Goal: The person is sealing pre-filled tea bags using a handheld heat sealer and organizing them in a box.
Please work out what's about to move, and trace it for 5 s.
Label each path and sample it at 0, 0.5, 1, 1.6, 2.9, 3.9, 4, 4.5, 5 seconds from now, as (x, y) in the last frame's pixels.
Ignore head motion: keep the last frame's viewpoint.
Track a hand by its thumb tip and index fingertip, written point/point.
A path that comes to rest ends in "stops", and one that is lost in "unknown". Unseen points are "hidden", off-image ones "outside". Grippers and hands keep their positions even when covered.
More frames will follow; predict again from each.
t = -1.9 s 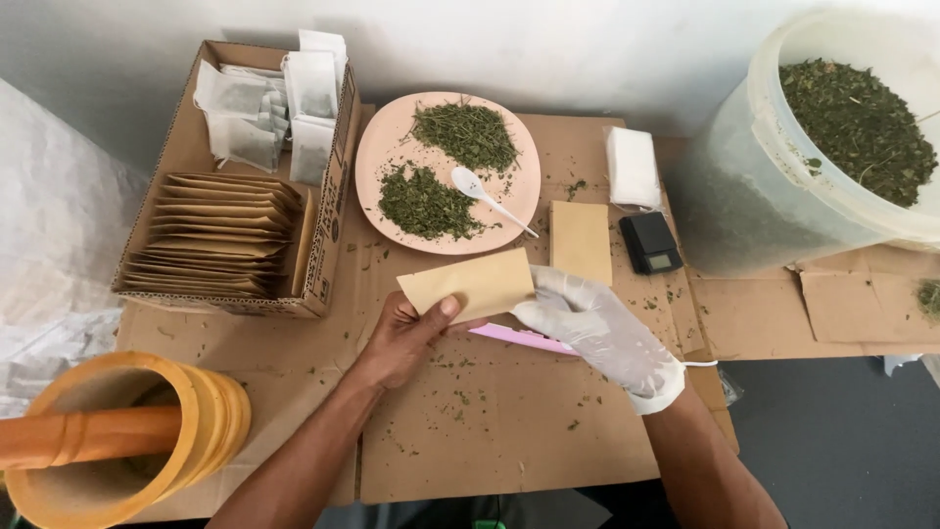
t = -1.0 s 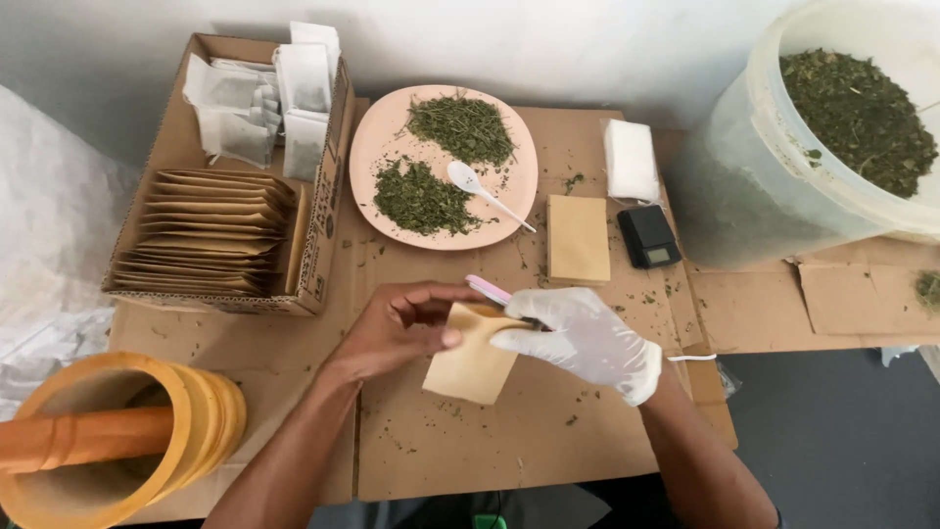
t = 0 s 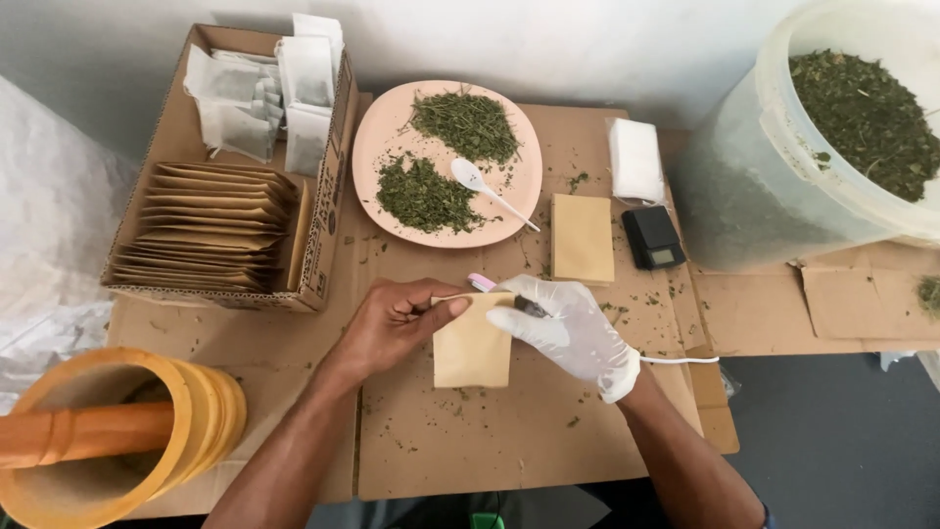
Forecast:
brown kraft paper pouch: (473, 341) (466, 339) (468, 351) (470, 341) (460, 301) (462, 293) (469, 298) (480, 307) (479, 308)
pink handheld heat sealer: (496, 291) (496, 291) (496, 291) (496, 291) (496, 291) (542, 293) (536, 293) (523, 291) (526, 287)
left hand: (469, 301)/(481, 292) (453, 301)/(462, 286) (443, 304)/(454, 290) (439, 297)/(458, 262) (451, 300)/(457, 263) (459, 294)/(463, 275) (465, 300)/(470, 283) (479, 306)/(486, 285) (476, 306)/(485, 288)
right hand: (486, 315)/(489, 305) (484, 310)/(480, 295) (498, 313)/(480, 297) (484, 299)/(479, 297) (532, 300)/(545, 269) (523, 326)/(529, 256) (519, 323)/(524, 261) (514, 317)/(516, 270) (517, 311)/(517, 272)

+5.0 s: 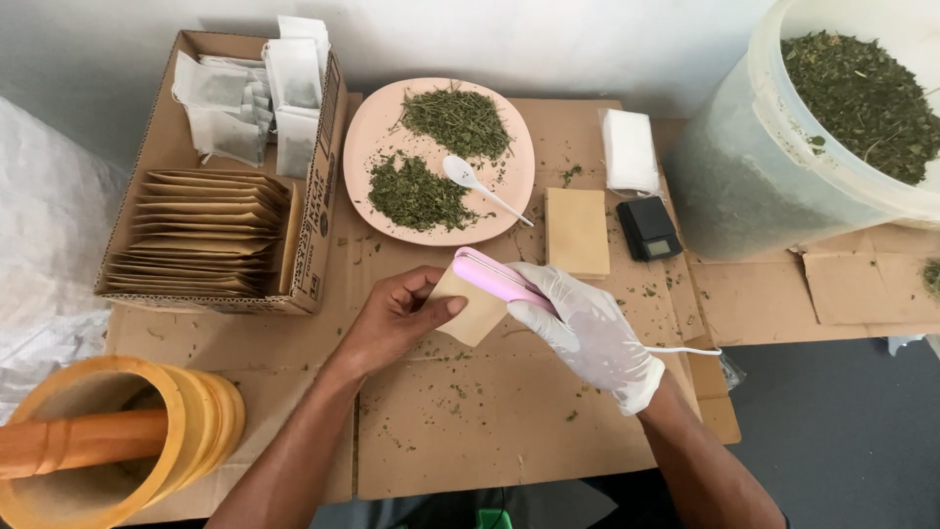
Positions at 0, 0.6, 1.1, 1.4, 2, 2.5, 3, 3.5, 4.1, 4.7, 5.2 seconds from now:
left hand: (468, 304)/(477, 285) (465, 302)/(472, 284) (466, 304)/(473, 286) (465, 303)/(473, 286) (452, 288)/(474, 281) (450, 283)/(473, 279) (448, 280)/(471, 278) (446, 282)/(467, 282) (442, 279)/(467, 273) (439, 273)/(465, 273) (440, 273)/(459, 268)
right hand: (509, 307)/(509, 268) (508, 308)/(510, 266) (511, 305)/(512, 269) (508, 305)/(512, 270) (504, 309)/(505, 270) (506, 307)/(508, 272) (503, 311)/(507, 266) (504, 305)/(508, 269) (509, 297)/(515, 263) (501, 290)/(505, 263) (498, 293)/(507, 266)

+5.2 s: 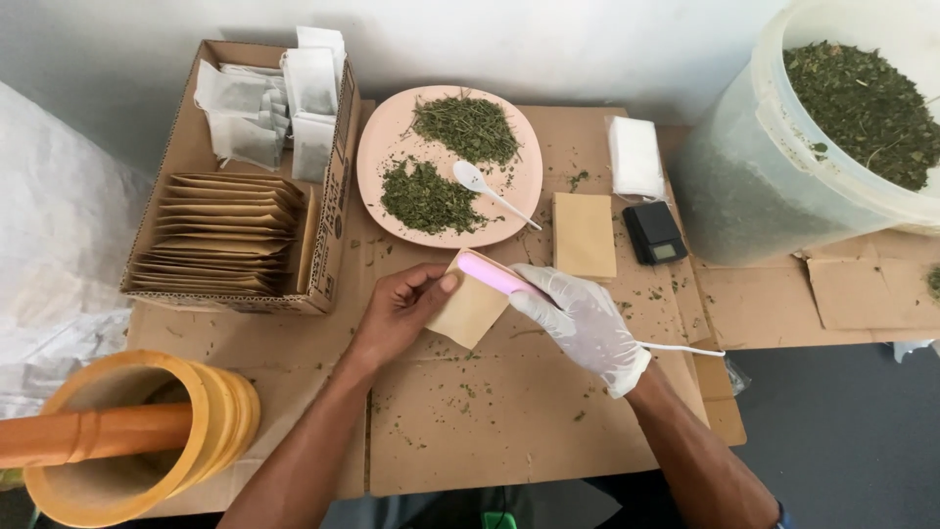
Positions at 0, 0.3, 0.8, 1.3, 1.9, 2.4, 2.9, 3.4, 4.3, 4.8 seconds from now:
brown kraft paper pouch: (470, 304) (468, 306) (465, 302) (465, 311) (464, 313) (465, 312) (464, 311) (468, 314) (469, 314) (450, 279)
pink handheld heat sealer: (507, 282) (502, 284) (497, 290) (490, 299) (494, 292) (495, 289) (492, 294) (488, 300) (489, 299) (482, 243)
left hand: (453, 274)/(471, 269) (451, 276)/(464, 273) (465, 313)/(466, 259) (460, 306)/(462, 273) (466, 303)/(476, 289) (469, 297)/(479, 291) (466, 315)/(467, 260) (461, 308)/(466, 275) (461, 308)/(467, 273) (465, 240)/(457, 236)
right hand: (509, 293)/(516, 268) (506, 301)/(511, 270) (502, 307)/(504, 278) (494, 315)/(496, 285) (499, 312)/(500, 279) (499, 310)/(500, 274) (500, 311)/(498, 281) (498, 316)/(495, 288) (497, 316)/(494, 287) (484, 258)/(479, 231)

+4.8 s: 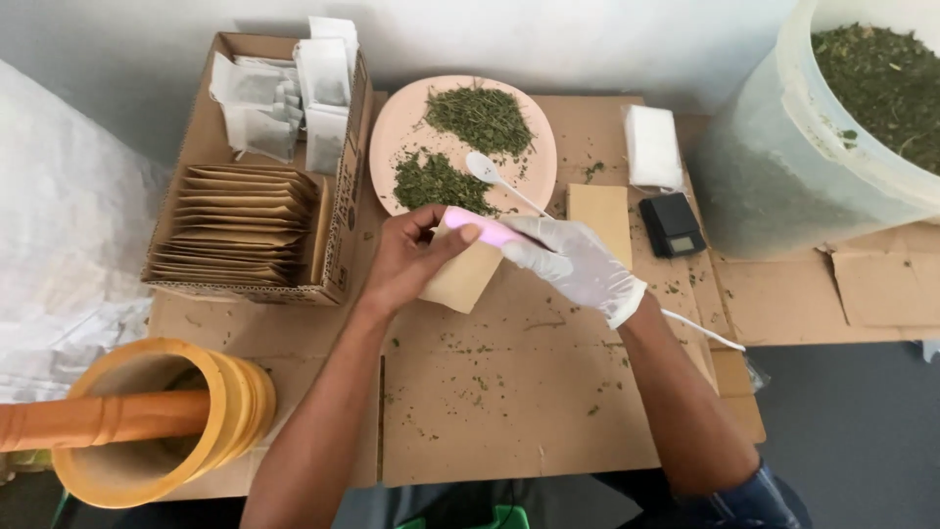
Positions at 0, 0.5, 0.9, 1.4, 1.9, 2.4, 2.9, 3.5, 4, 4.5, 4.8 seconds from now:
brown kraft paper pouch: (464, 270) (461, 261) (461, 262) (470, 253) (464, 252) (466, 253) (463, 250) (463, 251) (461, 251) (461, 241) (445, 225)
pink handheld heat sealer: (496, 234) (498, 230) (502, 229) (520, 247) (505, 227) (501, 228) (502, 231) (501, 233) (501, 234) (529, 219) (563, 245)
left hand: (479, 231)/(471, 227) (486, 223)/(474, 223) (474, 233)/(466, 232) (462, 234)/(462, 236) (459, 227)/(462, 239) (445, 219)/(463, 235) (446, 220)/(460, 227) (446, 221)/(457, 225) (446, 223)/(456, 225) (433, 214)/(445, 222) (413, 206)/(423, 210)
right hand: (498, 249)/(493, 222) (500, 238)/(491, 222) (503, 239)/(494, 230) (524, 239)/(513, 266) (492, 247)/(502, 206) (504, 247)/(510, 210) (500, 249)/(510, 219) (499, 250)/(500, 229) (498, 250)/(498, 228) (529, 240)/(532, 206) (554, 273)/(567, 228)

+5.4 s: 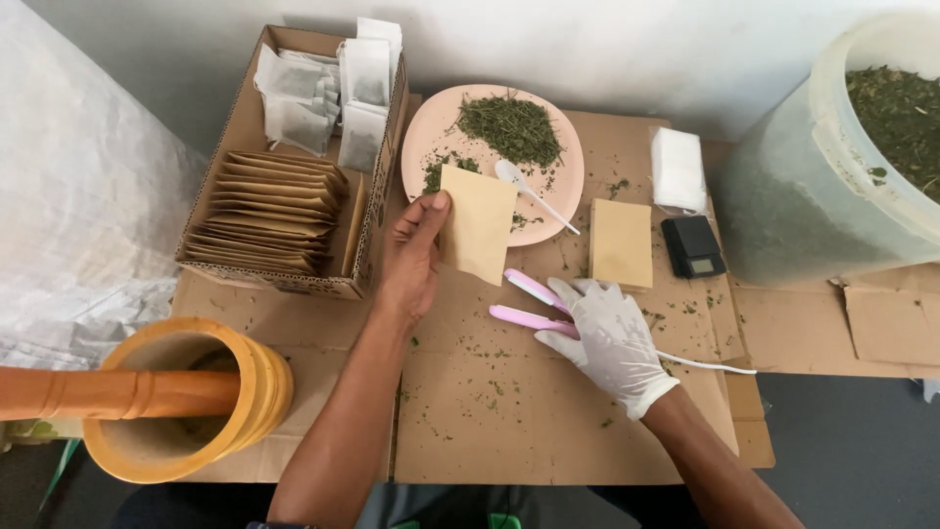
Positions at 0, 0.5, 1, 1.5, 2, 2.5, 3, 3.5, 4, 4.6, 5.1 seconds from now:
brown kraft paper pouch: (476, 223) (507, 233) (515, 239) (552, 265) (495, 178) (313, 91) (308, 137) (301, 150) (302, 159) stops
left hand: (442, 192)/(453, 200) (470, 211)/(483, 217) (474, 216)/(475, 193) (532, 265)/(542, 253) (465, 138)/(487, 135) (292, 54)/(285, 55) (285, 108)/(287, 105) (267, 138)/(278, 137) (254, 136)/(286, 148) (263, 97)/(291, 96) (297, 127)/(299, 127)
right hand: (542, 337)/(551, 285) (545, 259)/(547, 243) (546, 262)/(554, 251) (556, 265)/(559, 254) (628, 254)/(617, 240) (654, 301)/(641, 291) (630, 306)/(615, 298) (626, 308)/(610, 300) (623, 309)/(608, 300) (615, 312)/(602, 302) (612, 313)/(599, 300)

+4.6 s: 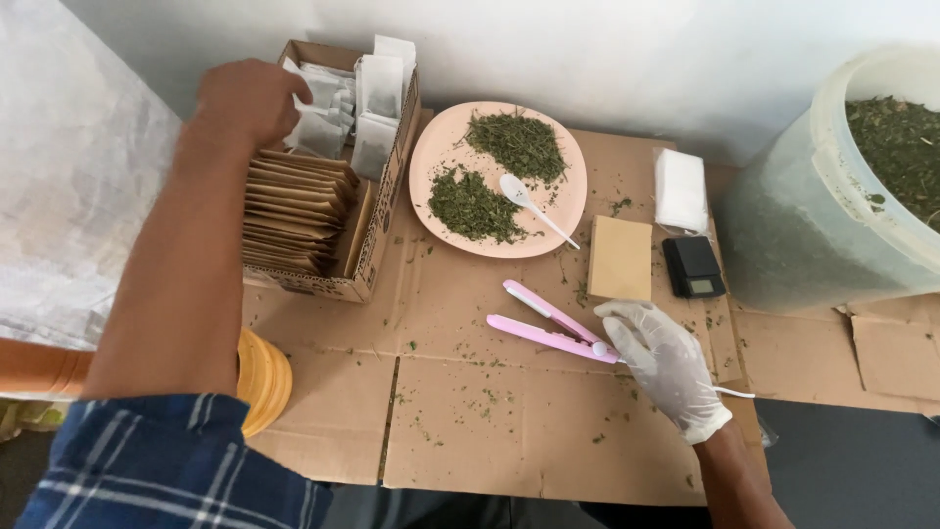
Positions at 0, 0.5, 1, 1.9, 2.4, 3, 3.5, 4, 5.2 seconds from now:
white filled tea bag: (311, 88) (320, 87) (319, 84) (439, 72) (618, 241) (565, 243) (575, 287) (570, 354) (613, 341)
left hand: (282, 104)/(309, 104) (312, 134)/(315, 134) (319, 146)/(333, 132) (437, 45)/(435, 46) (596, 224)/(587, 212) (528, 245)/(520, 237) (522, 290)/(504, 265) (573, 334)/(588, 309) (568, 366)/(564, 358)
right hand: (609, 323)/(597, 313) (606, 324)/(594, 312) (606, 322)/(595, 312) (622, 310)/(609, 291) (637, 306)/(629, 260) (608, 298)/(581, 282) (607, 312)/(609, 302) (596, 346)/(577, 329) (637, 310)/(625, 287)

